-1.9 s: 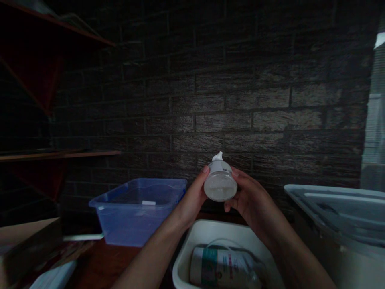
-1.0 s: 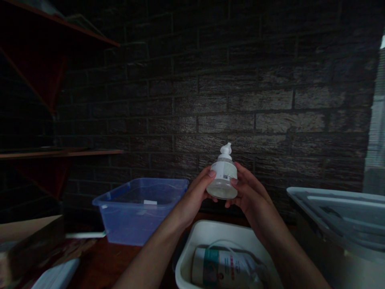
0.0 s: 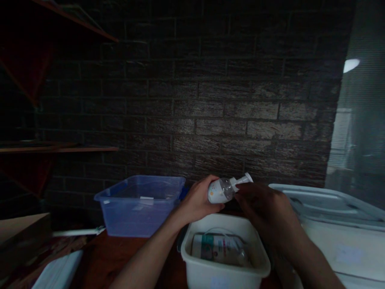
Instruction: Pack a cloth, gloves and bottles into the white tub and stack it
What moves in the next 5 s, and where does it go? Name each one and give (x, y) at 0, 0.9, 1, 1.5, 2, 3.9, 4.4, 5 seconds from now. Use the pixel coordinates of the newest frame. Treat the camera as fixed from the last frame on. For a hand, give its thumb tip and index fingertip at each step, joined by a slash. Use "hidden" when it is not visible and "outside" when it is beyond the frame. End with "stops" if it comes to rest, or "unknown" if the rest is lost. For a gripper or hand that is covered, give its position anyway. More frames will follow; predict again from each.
small clear pump bottle: (226, 189) (217, 243) (217, 245) (217, 251) (221, 253) stops
white lid with grey handle: (325, 201) (325, 201) (325, 201) (325, 201) (325, 201) (337, 202) (323, 175) (229, 165)
left hand: (223, 207)/(222, 183) (207, 262)/(218, 244) (206, 262)/(217, 247) (201, 259)/(214, 256) (214, 238)/(218, 230) (290, 202)/(296, 202) (264, 172)/(266, 170) (188, 161)/(188, 172)
right hand: (239, 197)/(235, 190) (228, 264)/(226, 249) (229, 265)/(226, 252) unknown

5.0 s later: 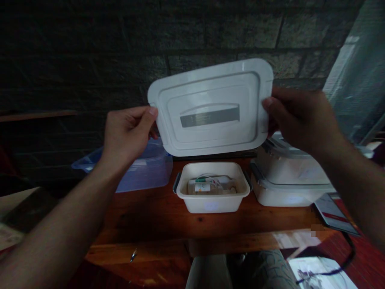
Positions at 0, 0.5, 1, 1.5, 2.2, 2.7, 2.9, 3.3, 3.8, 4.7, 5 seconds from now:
white lid with grey handle: (210, 111) (198, 136) (198, 152) (209, 165) (211, 175) (211, 178) (209, 178) (205, 180) (202, 180) stops
left hand: (157, 110)/(161, 125) (160, 134)/(156, 122) (160, 150)/(163, 142) (178, 163)/(181, 157) (184, 176)/(188, 175) (185, 177)/(184, 170) (184, 178)/(184, 173) (178, 180)/(178, 172) (172, 183)/(169, 176) unknown

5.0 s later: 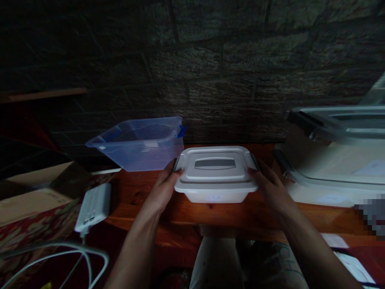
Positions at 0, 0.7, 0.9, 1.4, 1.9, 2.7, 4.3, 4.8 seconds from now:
left hand: (183, 170)/(181, 157) (183, 171)/(181, 158) (183, 169)/(180, 158) (184, 170)/(180, 155) (181, 168)/(182, 156) (183, 166)/(184, 154) (174, 165)/(183, 162) (188, 188)/(184, 169)
right hand: (250, 168)/(250, 155) (250, 168)/(250, 155) (250, 169)/(249, 154) (248, 171)/(246, 153) (248, 170)/(250, 152) (252, 160)/(247, 154) (262, 162)/(248, 155) (252, 191)/(259, 159)

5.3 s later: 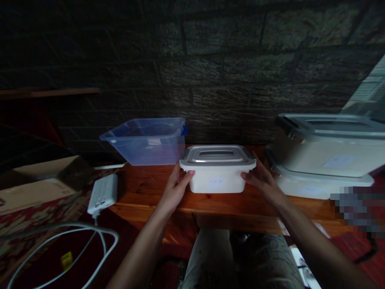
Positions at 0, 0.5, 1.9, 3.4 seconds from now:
white lid with grey handle: (217, 154) (211, 141) outside outside
white tub with grey latches: (217, 176) (213, 165) outside outside
left hand: (194, 170)/(189, 155) (188, 161)/(179, 143) outside/(376, 29) (375, 81)/(340, 62)
right hand: (243, 172)/(253, 149) (244, 160)/(252, 131) outside outside

